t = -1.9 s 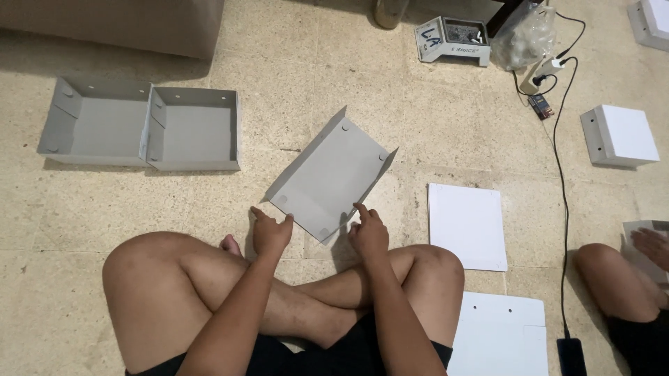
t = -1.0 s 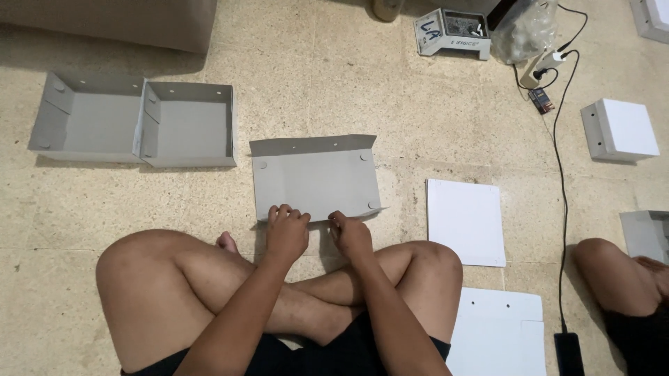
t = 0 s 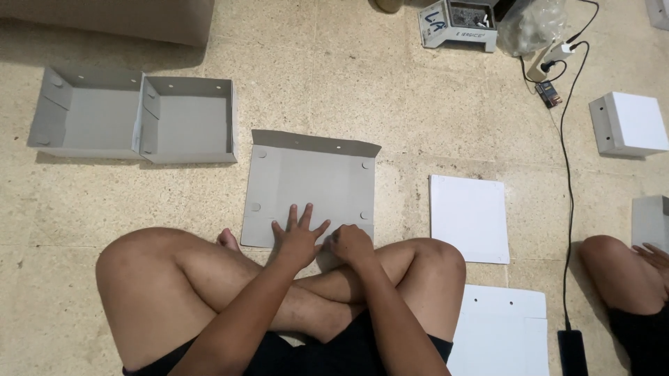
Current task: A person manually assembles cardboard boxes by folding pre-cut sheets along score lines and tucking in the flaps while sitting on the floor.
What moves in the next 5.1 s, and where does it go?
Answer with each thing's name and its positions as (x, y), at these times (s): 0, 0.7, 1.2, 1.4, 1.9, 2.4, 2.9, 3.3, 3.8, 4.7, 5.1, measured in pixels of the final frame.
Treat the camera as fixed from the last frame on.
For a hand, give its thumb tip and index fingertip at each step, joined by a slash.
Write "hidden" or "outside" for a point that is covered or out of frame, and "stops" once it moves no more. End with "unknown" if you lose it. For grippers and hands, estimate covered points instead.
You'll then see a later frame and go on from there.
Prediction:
right hand: (335, 246)/(338, 241) (357, 216)/(377, 206) (349, 210)/(362, 197) (333, 209)/(344, 197) (331, 228)/(329, 209) (340, 229)/(337, 223) (346, 224)/(349, 223) (347, 225)/(350, 223) (346, 219)/(351, 220) (345, 177)/(351, 184) (346, 162)/(350, 170)

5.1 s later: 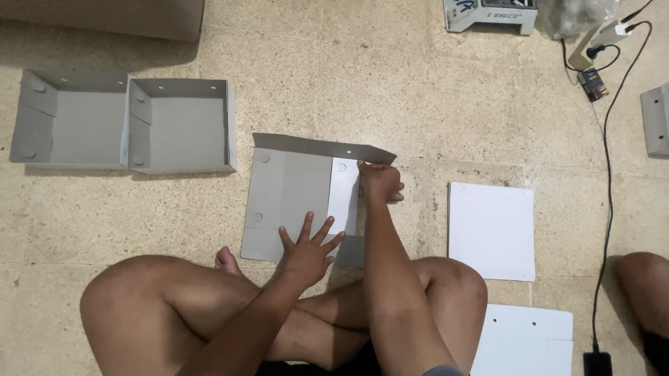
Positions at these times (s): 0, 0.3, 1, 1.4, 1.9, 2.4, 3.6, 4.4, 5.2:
right hand: (361, 164)/(365, 174) (359, 166)/(366, 176) (358, 226)/(368, 235) (357, 233)/(369, 241) (358, 234)/(379, 236) (361, 228)/(382, 232) (357, 239)/(369, 243) (355, 267)/(369, 258) (351, 213)/(361, 192)

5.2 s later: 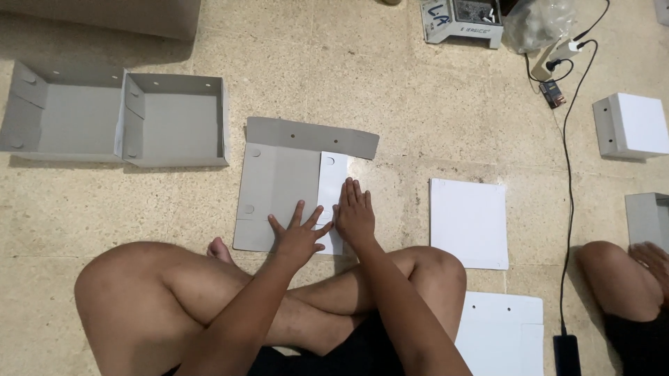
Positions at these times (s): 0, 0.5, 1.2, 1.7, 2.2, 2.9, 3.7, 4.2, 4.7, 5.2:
left hand: (322, 244)/(330, 225) (325, 236)/(331, 200) (316, 211)/(337, 155) (326, 215)/(336, 157) (320, 217)/(316, 156) (313, 215)/(328, 157) (309, 207)/(328, 153) (311, 214)/(328, 156) (311, 215)/(328, 158) (319, 208)/(307, 168)
right hand: (337, 204)/(345, 186) (335, 181)/(344, 164) (334, 182)/(351, 164) (340, 179)/(373, 154) (333, 185)/(330, 157) (333, 183)/(342, 163) (338, 162)/(344, 141) (338, 171)/(346, 149) (336, 186)/(345, 166) (326, 183)/(331, 164)

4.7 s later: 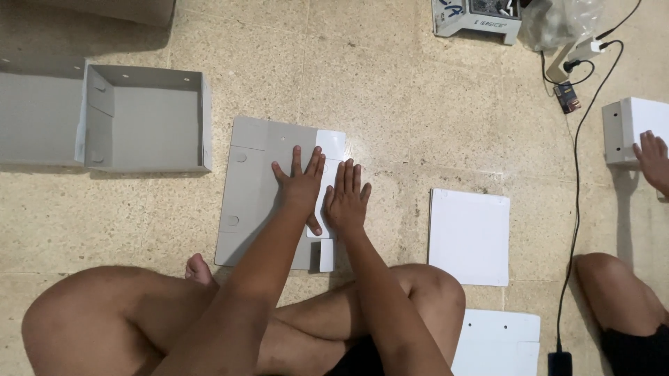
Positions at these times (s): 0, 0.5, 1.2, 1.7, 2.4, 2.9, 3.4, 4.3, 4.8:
grey and white pre-cut cardboard box sheet: (282, 195) (280, 197) (282, 192) (299, 189) (308, 190) stops
left hand: (302, 222)/(323, 155) (311, 216)/(298, 168) (257, 202)/(233, 181) (273, 204)/(255, 181) (316, 245)/(303, 216) (312, 271)/(297, 229) (306, 282)/(287, 233) (289, 278)/(286, 237) (286, 277)/(290, 235)
right hand: (331, 189)/(342, 165) (320, 186)/(326, 162) (314, 183)/(329, 160) (334, 180)/(348, 159) (334, 180)/(348, 159) (332, 179)/(346, 160) (287, 213)/(294, 184) (273, 209)/(311, 161) (278, 174)/(312, 144)

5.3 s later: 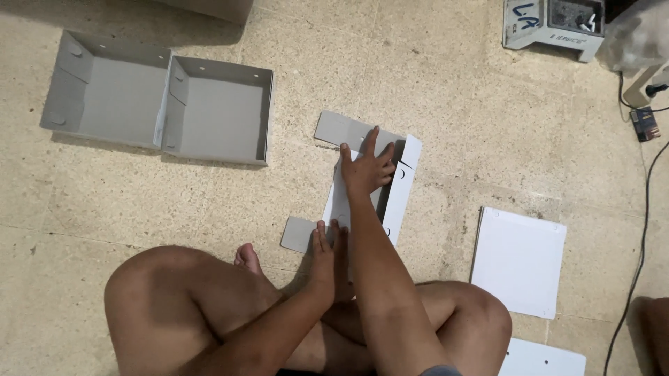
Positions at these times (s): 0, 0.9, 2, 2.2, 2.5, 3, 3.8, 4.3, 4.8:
left hand: (327, 274)/(333, 231) (341, 272)/(339, 240) (320, 144)/(309, 130) (326, 149)/(317, 124) (365, 163)/(364, 137) (370, 173)/(364, 152) (363, 151)/(349, 138) (320, 169)/(332, 146) (360, 185)/(355, 150)
right hand: (343, 145)/(376, 129) (331, 194)/(343, 171) (334, 193)/(344, 170) (334, 192)/(346, 169) (336, 198)/(344, 174) (369, 192)/(362, 183) (334, 157)/(341, 138) (336, 145)/(348, 122) (333, 149)/(345, 129)

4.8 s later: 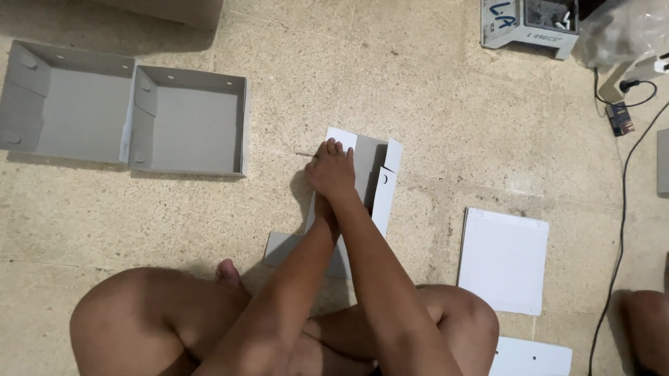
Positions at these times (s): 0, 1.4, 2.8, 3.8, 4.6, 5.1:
grey and white pre-cut cardboard box sheet: (348, 202) (350, 211) (351, 220) (352, 209) stops
left hand: (343, 200)/(336, 164) (365, 207)/(342, 169) (299, 270)/(282, 233) (338, 308)/(319, 271) (333, 302)/(319, 274) (326, 268)/(319, 267)
right hand: (313, 165)/(324, 143) (372, 270)/(379, 205) unknown

